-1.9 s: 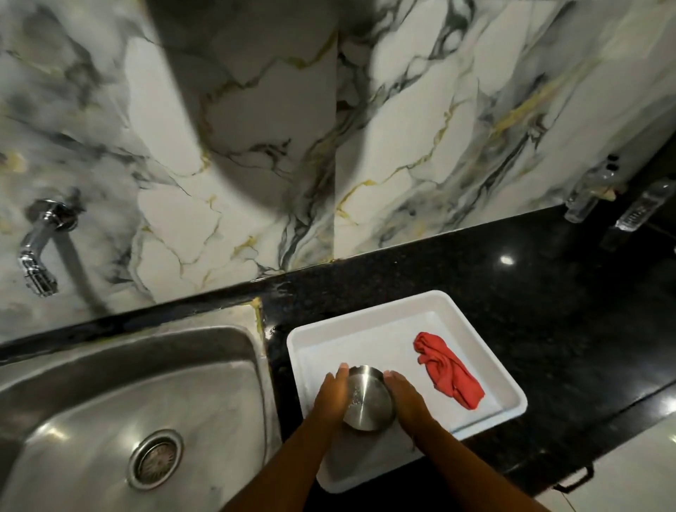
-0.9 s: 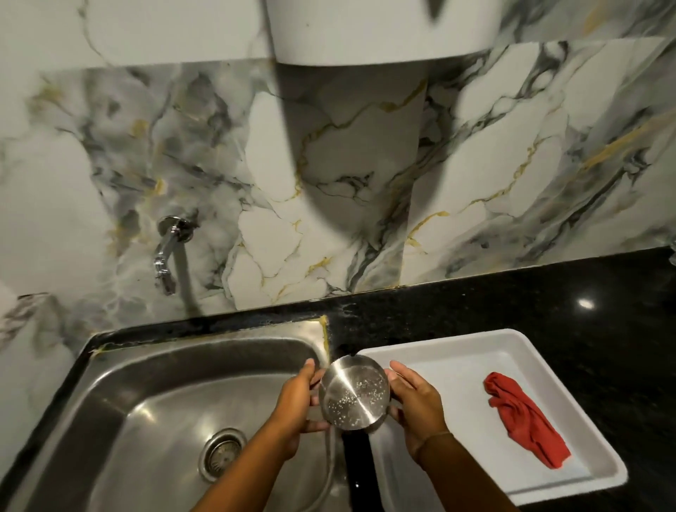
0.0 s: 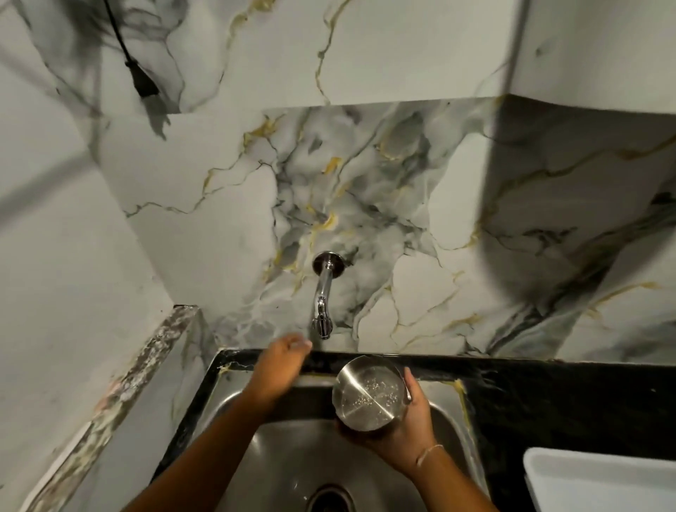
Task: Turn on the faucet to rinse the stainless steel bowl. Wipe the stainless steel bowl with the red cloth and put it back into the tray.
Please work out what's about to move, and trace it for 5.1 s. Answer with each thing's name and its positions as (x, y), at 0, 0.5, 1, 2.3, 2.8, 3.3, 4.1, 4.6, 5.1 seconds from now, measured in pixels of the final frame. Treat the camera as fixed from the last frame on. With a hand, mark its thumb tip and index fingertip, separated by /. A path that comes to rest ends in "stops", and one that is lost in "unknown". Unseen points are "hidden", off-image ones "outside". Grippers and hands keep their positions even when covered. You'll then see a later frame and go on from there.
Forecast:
stainless steel bowl: (371, 395) (329, 377) (334, 374) (330, 365) (329, 414) (333, 450) (405, 484) outside outside
left hand: (308, 342)/(308, 343) (332, 317)/(320, 327) (334, 318)/(321, 307) (332, 326)/(322, 305) (341, 321)/(318, 274) (342, 320)/(322, 272) (358, 436)/(357, 415) (498, 481)/(543, 497) outside
right hand: (395, 368)/(356, 384) (348, 354)/(317, 366) (350, 350)/(324, 363) (340, 336)/(316, 352) (320, 394)/(318, 392) (311, 488)/(314, 437) (446, 454)/(406, 454) outside/(619, 485) outside

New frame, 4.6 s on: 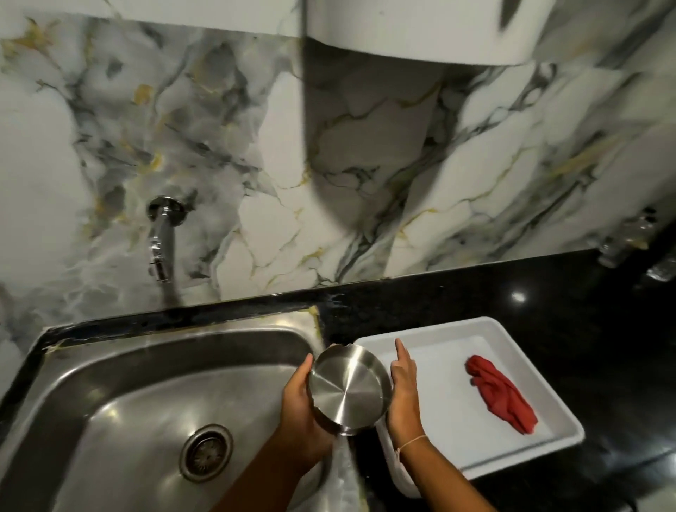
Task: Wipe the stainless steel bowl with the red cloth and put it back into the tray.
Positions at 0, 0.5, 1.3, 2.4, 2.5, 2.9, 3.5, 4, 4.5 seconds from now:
stainless steel bowl: (350, 389) (412, 404) (410, 410) (403, 414) (401, 411) (394, 402) (377, 376) (375, 369) (403, 350)
red cloth: (501, 394) (506, 390) (427, 396) (443, 454) (445, 444) (417, 398) (458, 420) (451, 394) (411, 425)
left hand: (317, 357)/(349, 359) (391, 379)/(404, 374) (398, 373)/(428, 380) (395, 387)/(410, 388) (394, 381)/(403, 383) (389, 364)/(394, 374) (350, 340)/(375, 353) (365, 349)/(376, 354) (382, 337)/(393, 352)
right hand: (397, 363)/(400, 340) (473, 380)/(488, 354) (417, 381)/(412, 377) (413, 435)/(414, 440) (419, 419)/(409, 416) (421, 422)/(401, 387) (440, 410)/(442, 373) (433, 362)/(430, 336) (398, 423)/(399, 391)

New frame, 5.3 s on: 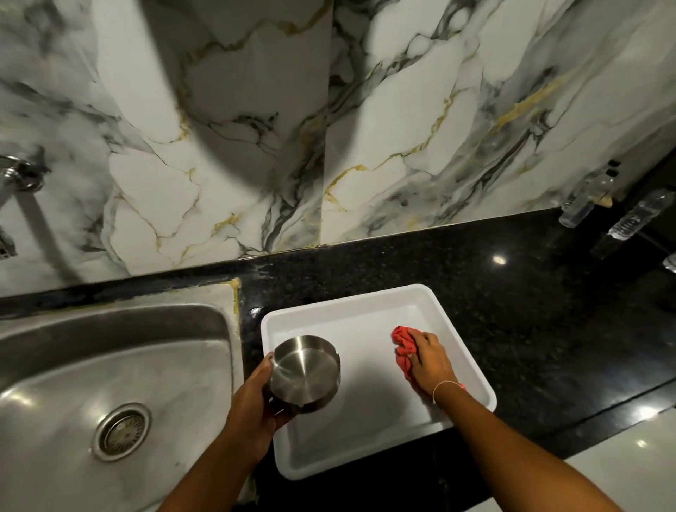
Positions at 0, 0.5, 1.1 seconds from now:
stainless steel bowl: (304, 373) (331, 369) (336, 383)
red cloth: (408, 352) (423, 364) (423, 364)
left hand: (274, 359)/(285, 356) (304, 364)/(313, 365) (304, 353)/(312, 374)
right hand: (413, 356)/(409, 331) (363, 350)/(350, 351) (360, 366)/(350, 368)

